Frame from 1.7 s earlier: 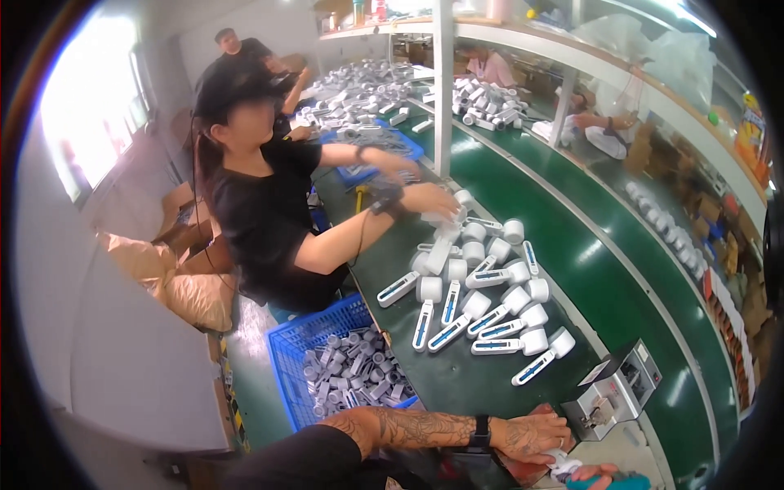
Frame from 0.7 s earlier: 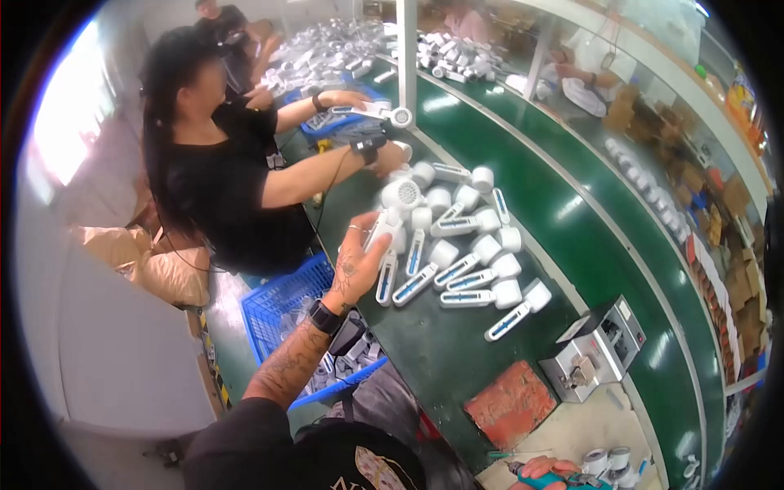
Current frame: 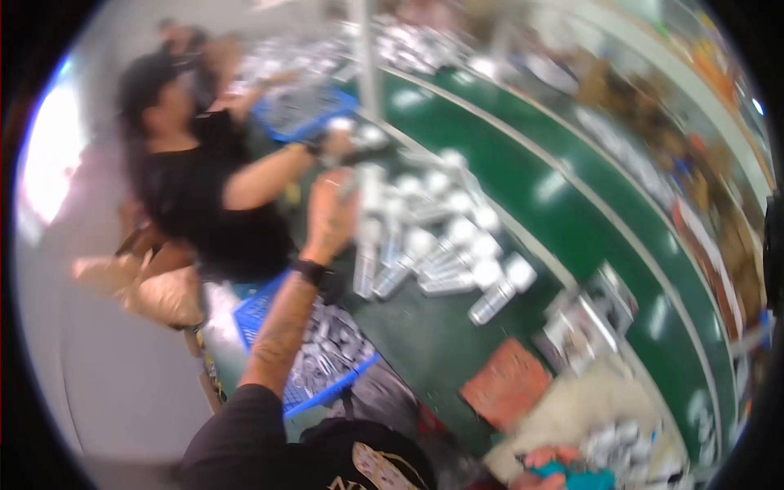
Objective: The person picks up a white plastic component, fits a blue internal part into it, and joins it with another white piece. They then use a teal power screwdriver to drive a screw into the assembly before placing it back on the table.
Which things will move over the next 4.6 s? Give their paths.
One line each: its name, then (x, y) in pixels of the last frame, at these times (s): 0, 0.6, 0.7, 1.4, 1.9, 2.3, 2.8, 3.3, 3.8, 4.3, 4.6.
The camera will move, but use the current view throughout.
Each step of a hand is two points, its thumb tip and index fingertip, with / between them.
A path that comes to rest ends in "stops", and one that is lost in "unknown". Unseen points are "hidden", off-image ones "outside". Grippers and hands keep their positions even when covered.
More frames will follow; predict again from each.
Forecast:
teal power screwdriver: (573, 478) outside outside (592, 450) (597, 419) (596, 417) (595, 417) (595, 416) (595, 416) (592, 413) (621, 402)
white handheld fan: (370, 194) (388, 203) (388, 203) (388, 203) (388, 203) (388, 203) (388, 203) hidden hidden hidden hidden
white handheld fan: hidden hidden hidden (539, 406) (523, 409) (523, 409) (521, 410) (523, 408) (522, 406) (522, 406) (531, 400)
left hand: (352, 194)/(346, 175) (589, 447)/(582, 430) (584, 449)/(577, 431) (524, 407)/(539, 398) (513, 409)/(523, 395) (512, 407)/(516, 394) (512, 411)/(518, 396) (511, 413)/(527, 397) (512, 412)/(529, 394) (511, 413)/(526, 396) (518, 401)/(531, 380)
right hand: (552, 459)/(552, 452) outside/(554, 471) outside/(555, 477) (582, 451)/(581, 426) (592, 419)/(585, 386) (590, 414)/(581, 384) (584, 412)/(578, 384) (585, 415)/(581, 383) (587, 415)/(578, 382) (578, 408)/(573, 375) (620, 394)/(605, 361)

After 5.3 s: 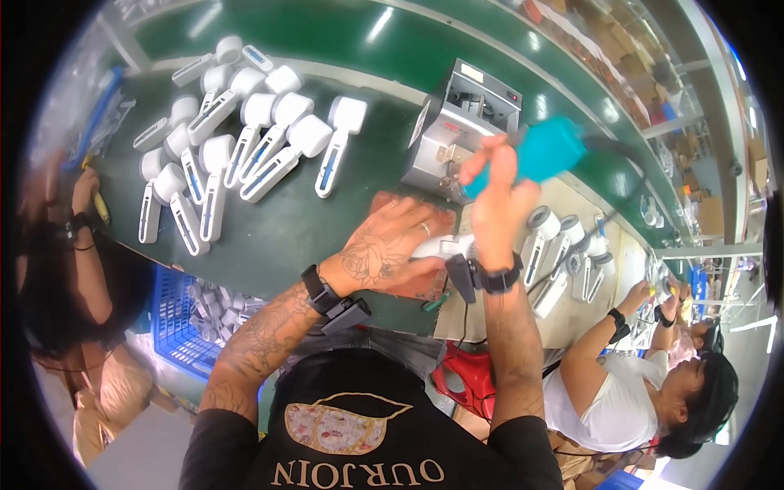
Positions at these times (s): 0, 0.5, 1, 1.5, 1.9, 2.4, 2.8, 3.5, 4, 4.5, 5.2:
teal power screwdriver: (529, 157) (539, 214) (530, 211) (534, 141) (558, 237) (539, 239) (534, 256) (531, 299) (526, 334) (560, 341) (589, 365)
white handheld fan: (445, 247) (447, 251) (445, 251) (440, 249) (451, 249) (444, 242) (460, 250) (449, 258) (177, 152) (195, 112) (156, 122)
left hand: (438, 264)/(448, 221) (440, 264)/(451, 223) (441, 262)/(451, 218) (437, 258)/(449, 221) (438, 254)/(452, 221) (431, 248)/(446, 219) (444, 261)/(452, 234) (432, 285)/(441, 257) (156, 181)/(152, 167) (196, 110)/(189, 87) (540, 261)/(527, 230)
right hand: (511, 150)/(491, 147) (518, 205)/(498, 193) (508, 204)/(489, 204) (513, 130)/(496, 129) (540, 221)/(516, 204) (515, 238)/(494, 215) (507, 241)/(496, 242) (566, 336)/(528, 299) (536, 321)/(505, 284) (524, 321)/(513, 308) (533, 376)/(520, 331)

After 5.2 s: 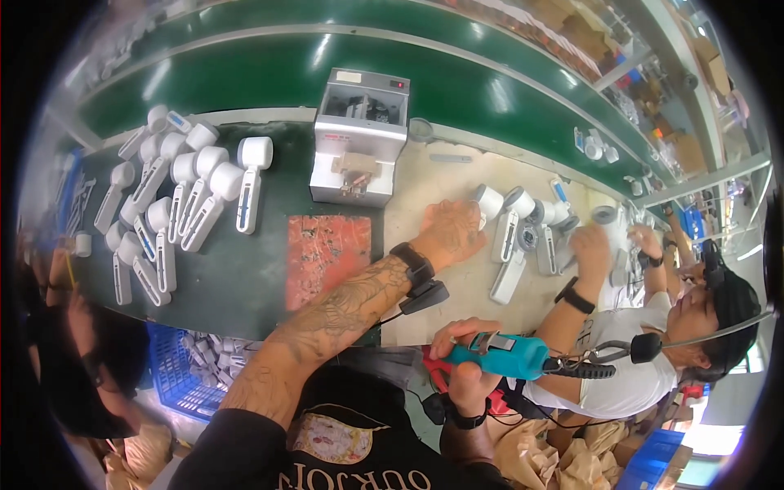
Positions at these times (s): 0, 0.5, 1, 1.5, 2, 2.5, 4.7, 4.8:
teal power screwdriver: (500, 355) (448, 279) (389, 226) stops
white handheld fan: (479, 212) (351, 247) (370, 264) (368, 273) (366, 277) (362, 282) stops
white plastic handle cover: hidden (346, 277) (383, 290) (381, 294) (383, 302) (404, 320) (412, 295) (412, 294)
left hand: (488, 243)/(469, 215) (345, 262)/(343, 252) (373, 275)/(386, 262) (360, 267)/(386, 266) (354, 276)/(375, 268) (346, 276)/(376, 268) stops
right hand: (467, 372)/(458, 323) (452, 285)/(461, 254) (436, 276)/(460, 257) (352, 308)/(370, 268) (362, 314)/(381, 278) (386, 315)/(401, 275) (396, 312)/(416, 269) (395, 313)/(414, 270)

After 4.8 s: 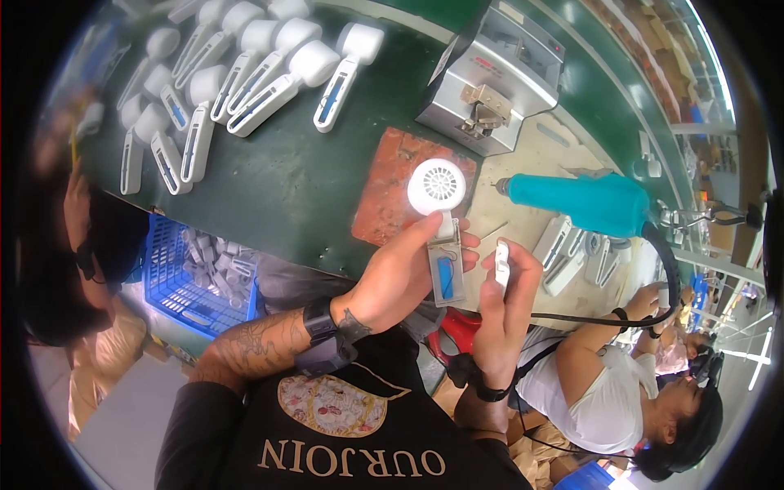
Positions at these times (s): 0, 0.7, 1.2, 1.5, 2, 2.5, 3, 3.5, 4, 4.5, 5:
teal power screwdriver: (581, 201) (581, 201) (581, 201) (581, 201) (581, 201) (581, 201) (595, 220) (598, 282) (640, 326) (654, 271) (643, 266)
white handheld fan: (442, 233) (452, 231) (448, 230) (433, 224) (402, 200) (393, 190) (437, 187) (426, 200) (463, 227) stops
white plastic handle cover: (502, 266) (463, 260) (455, 258) (444, 261) (420, 240) (412, 234) hidden hidden hidden hidden hidden
left hand: (437, 220)/(467, 225) (432, 219)/(466, 220) (439, 226)/(469, 226) (447, 232)/(465, 213) (402, 197)/(425, 171) (393, 200)/(418, 169) (424, 214)/(421, 184) (409, 211)/(423, 185) (444, 235)/(463, 209) (442, 236)/(451, 218) (443, 238)/(452, 215)
right hand: (479, 280)/(510, 240) (445, 262)/(478, 232) (437, 260)/(472, 227) (438, 269)/(474, 236) (420, 270)/(424, 269) (407, 264)/(409, 258) (549, 196)/(577, 180) (548, 247)/(572, 220) (573, 311)/(582, 254) (583, 269)/(552, 201) (576, 272)/(545, 205)

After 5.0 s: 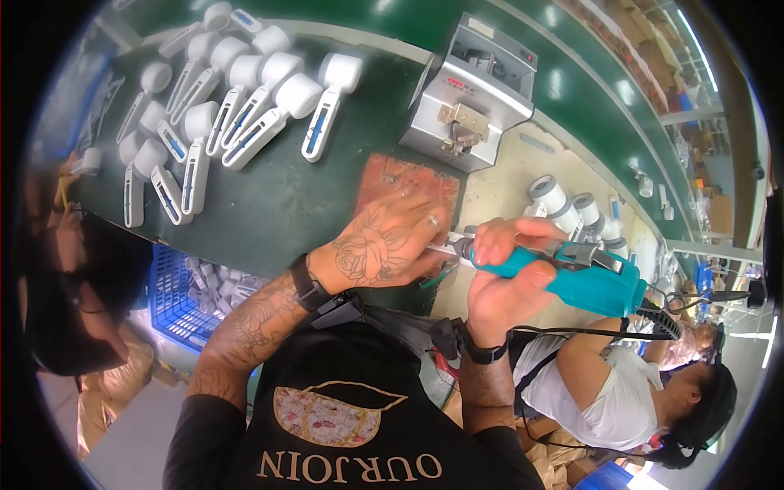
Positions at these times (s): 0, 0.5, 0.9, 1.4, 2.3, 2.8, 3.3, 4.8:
teal power screwdriver: (564, 273) (565, 273) (565, 268) (565, 273) (573, 286) (595, 143) (545, 110) (554, 96)
white handheld fan: (447, 245) (447, 245) (447, 244) (446, 245) (448, 246) (449, 224) (440, 221) (436, 225)
left hand: (433, 255)/(439, 233) (435, 255)/(444, 231) (433, 257)/(436, 232) (435, 254)/(443, 231) (437, 257)/(448, 231) (441, 236)/(450, 199) (431, 229)/(448, 191) (431, 227)/(447, 200)
right hand: (554, 279)/(523, 216) (555, 280)/(523, 217) (553, 272)/(522, 212) (556, 278)/(524, 218) (573, 290)/(535, 213) (590, 130)/(542, 104) (530, 106)/(502, 107) (531, 86)/(508, 88)

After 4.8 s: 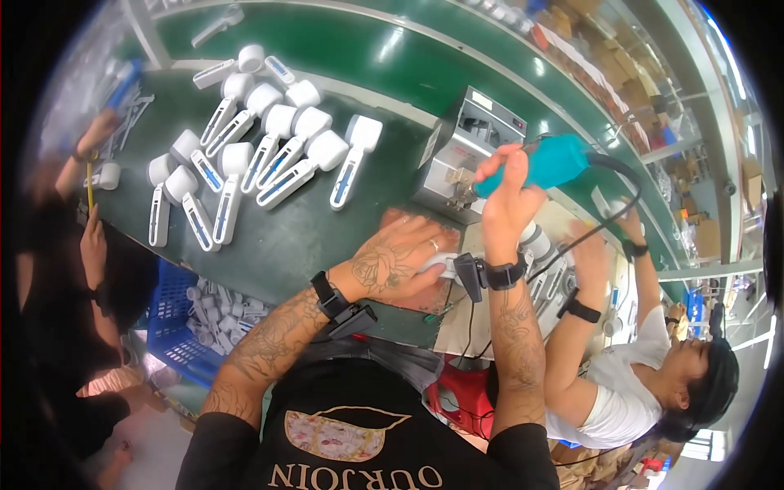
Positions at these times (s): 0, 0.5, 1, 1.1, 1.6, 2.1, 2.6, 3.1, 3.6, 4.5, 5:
teal power screwdriver: (535, 165) (549, 259) (536, 265) (537, 262) (531, 263) (556, 354) (552, 359) (557, 340) (564, 301) (541, 271) (541, 270)
white handheld fan: (443, 265) (451, 261) (450, 263) (449, 261) (447, 275) (195, 125) (204, 111) stops
white handheld fan: hidden hidden hidden hidden hidden hidden (516, 245) (511, 252) (451, 275) (446, 280) (446, 280)
left hand: (436, 268)/(450, 246) (439, 269)/(451, 238) (437, 273)/(451, 241) (436, 272)/(453, 237) (433, 284)/(444, 263) (206, 163)/(194, 138) (497, 258)/(486, 240) (501, 266)/(500, 242) (438, 280)/(448, 262) (433, 284)/(435, 267) (436, 284)/(434, 264)
right hand: (519, 153)/(501, 153) (543, 252)/(514, 230) (520, 260)/(499, 244) (519, 258)/(499, 247) (533, 266)/(504, 247) (557, 365)/(524, 329) (541, 376)/(514, 333) (540, 344)/(523, 311) (565, 312)/(521, 262) (536, 279)/(500, 232) (528, 273)/(495, 232)

